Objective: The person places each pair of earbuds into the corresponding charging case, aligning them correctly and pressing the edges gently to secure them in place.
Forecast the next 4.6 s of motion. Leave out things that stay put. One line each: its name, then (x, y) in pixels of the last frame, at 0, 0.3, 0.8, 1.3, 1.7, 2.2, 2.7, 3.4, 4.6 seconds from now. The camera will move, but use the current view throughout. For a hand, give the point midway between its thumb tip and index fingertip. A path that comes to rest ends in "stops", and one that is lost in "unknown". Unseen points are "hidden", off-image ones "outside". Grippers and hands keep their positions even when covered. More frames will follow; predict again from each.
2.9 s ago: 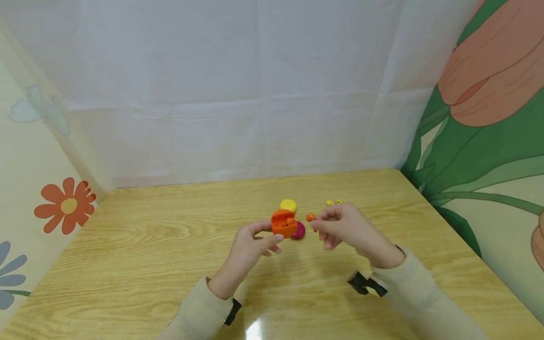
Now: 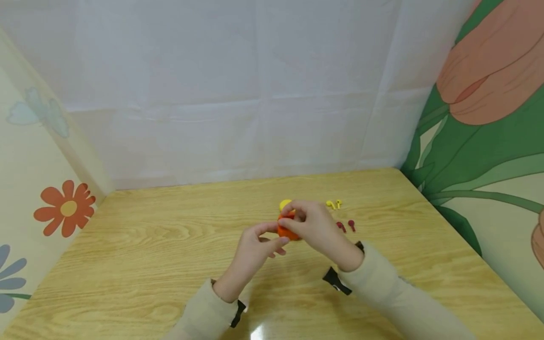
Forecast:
orange charging case: (286, 230) (284, 230) (284, 228) (281, 226) (287, 226) (286, 225) (285, 226) (275, 226) (258, 235)
left hand: (291, 234) (291, 234) (293, 234) (291, 233) (289, 233) (287, 232) (286, 231) (276, 231) (255, 237)
right hand: (284, 223) (282, 225) (283, 227) (285, 229) (294, 213) (295, 211) (294, 212) (288, 223) (269, 234)

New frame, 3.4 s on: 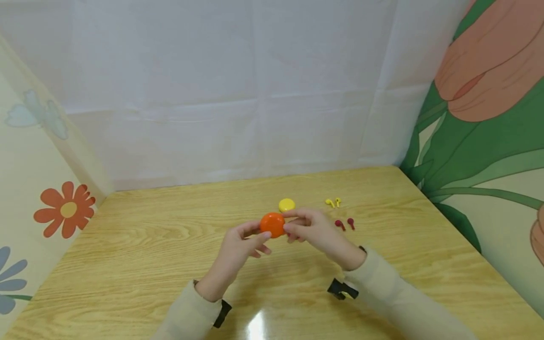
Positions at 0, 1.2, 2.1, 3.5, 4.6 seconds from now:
orange charging case: (273, 225) (256, 234) (250, 240) (239, 248) (232, 252)
left hand: (274, 230) (254, 236) (247, 243) (236, 250) (228, 254)
right hand: (286, 222) (267, 233) (261, 238) (249, 246) (241, 251)

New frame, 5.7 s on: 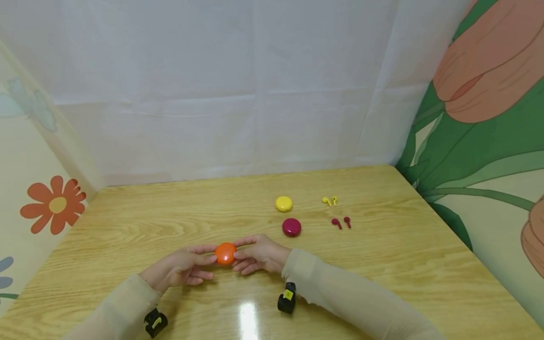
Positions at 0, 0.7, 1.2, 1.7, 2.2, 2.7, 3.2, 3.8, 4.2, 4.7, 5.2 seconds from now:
left hand: (221, 256) (221, 261) (220, 263) (218, 265) (214, 265) (214, 254) (238, 248) (257, 243) (266, 241) (272, 238) (280, 236)
right hand: (234, 253) (235, 256) (235, 258) (234, 260) (236, 259) (246, 253) (261, 247) (278, 238) (288, 234) (297, 228) (306, 222)

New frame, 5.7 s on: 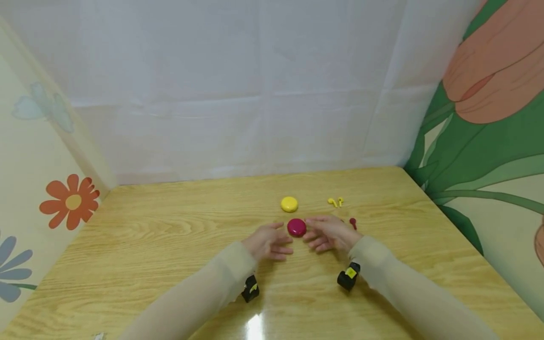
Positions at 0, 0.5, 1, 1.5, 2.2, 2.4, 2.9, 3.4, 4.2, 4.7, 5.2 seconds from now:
magenta charging case: (297, 228) (297, 227) (296, 228) (295, 227) (298, 230) (298, 230) (296, 230) (293, 228) (286, 218) (285, 214) (287, 213)
left hand: (289, 232) (289, 230) (293, 229) (293, 228) (295, 232) (296, 232) (298, 234) (298, 232) (291, 221) stops
right hand: (310, 223) (309, 224) (308, 225) (308, 225) (310, 227) (310, 227) (308, 227) (306, 225) (298, 216) (294, 211) (293, 205)

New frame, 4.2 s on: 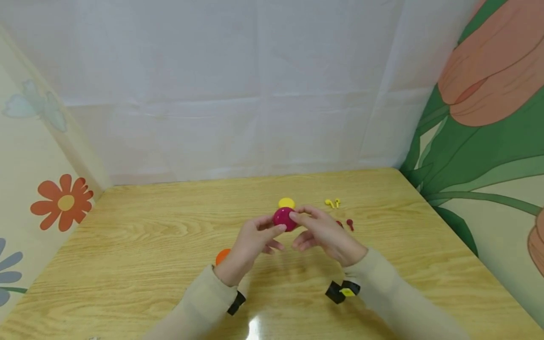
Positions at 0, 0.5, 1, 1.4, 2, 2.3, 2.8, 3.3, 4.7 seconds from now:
magenta charging case: (285, 219) (284, 216) (286, 214) (282, 213) (272, 213) stops
left hand: (289, 222) (288, 220) (289, 222) (285, 220) (276, 220) (274, 220) stops
right hand: (295, 217) (292, 212) (291, 206) (305, 205) (333, 205) (337, 209) (344, 210) (354, 212) (355, 228)

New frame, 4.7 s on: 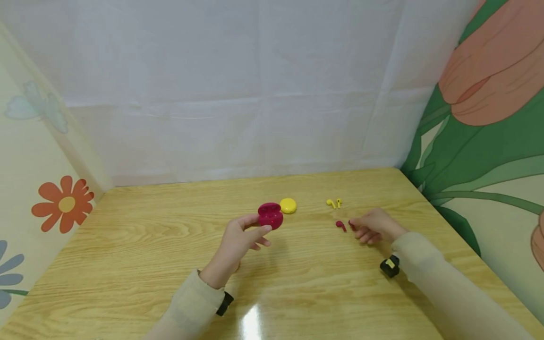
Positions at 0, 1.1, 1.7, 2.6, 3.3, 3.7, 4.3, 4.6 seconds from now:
magenta earbud: (352, 225) (354, 214) (348, 204) (330, 204) (315, 206) (305, 206) (292, 202) (290, 202)
right hand: (357, 228) (360, 222) (352, 208) (335, 210) (318, 214) (308, 215) (294, 213) (292, 212)

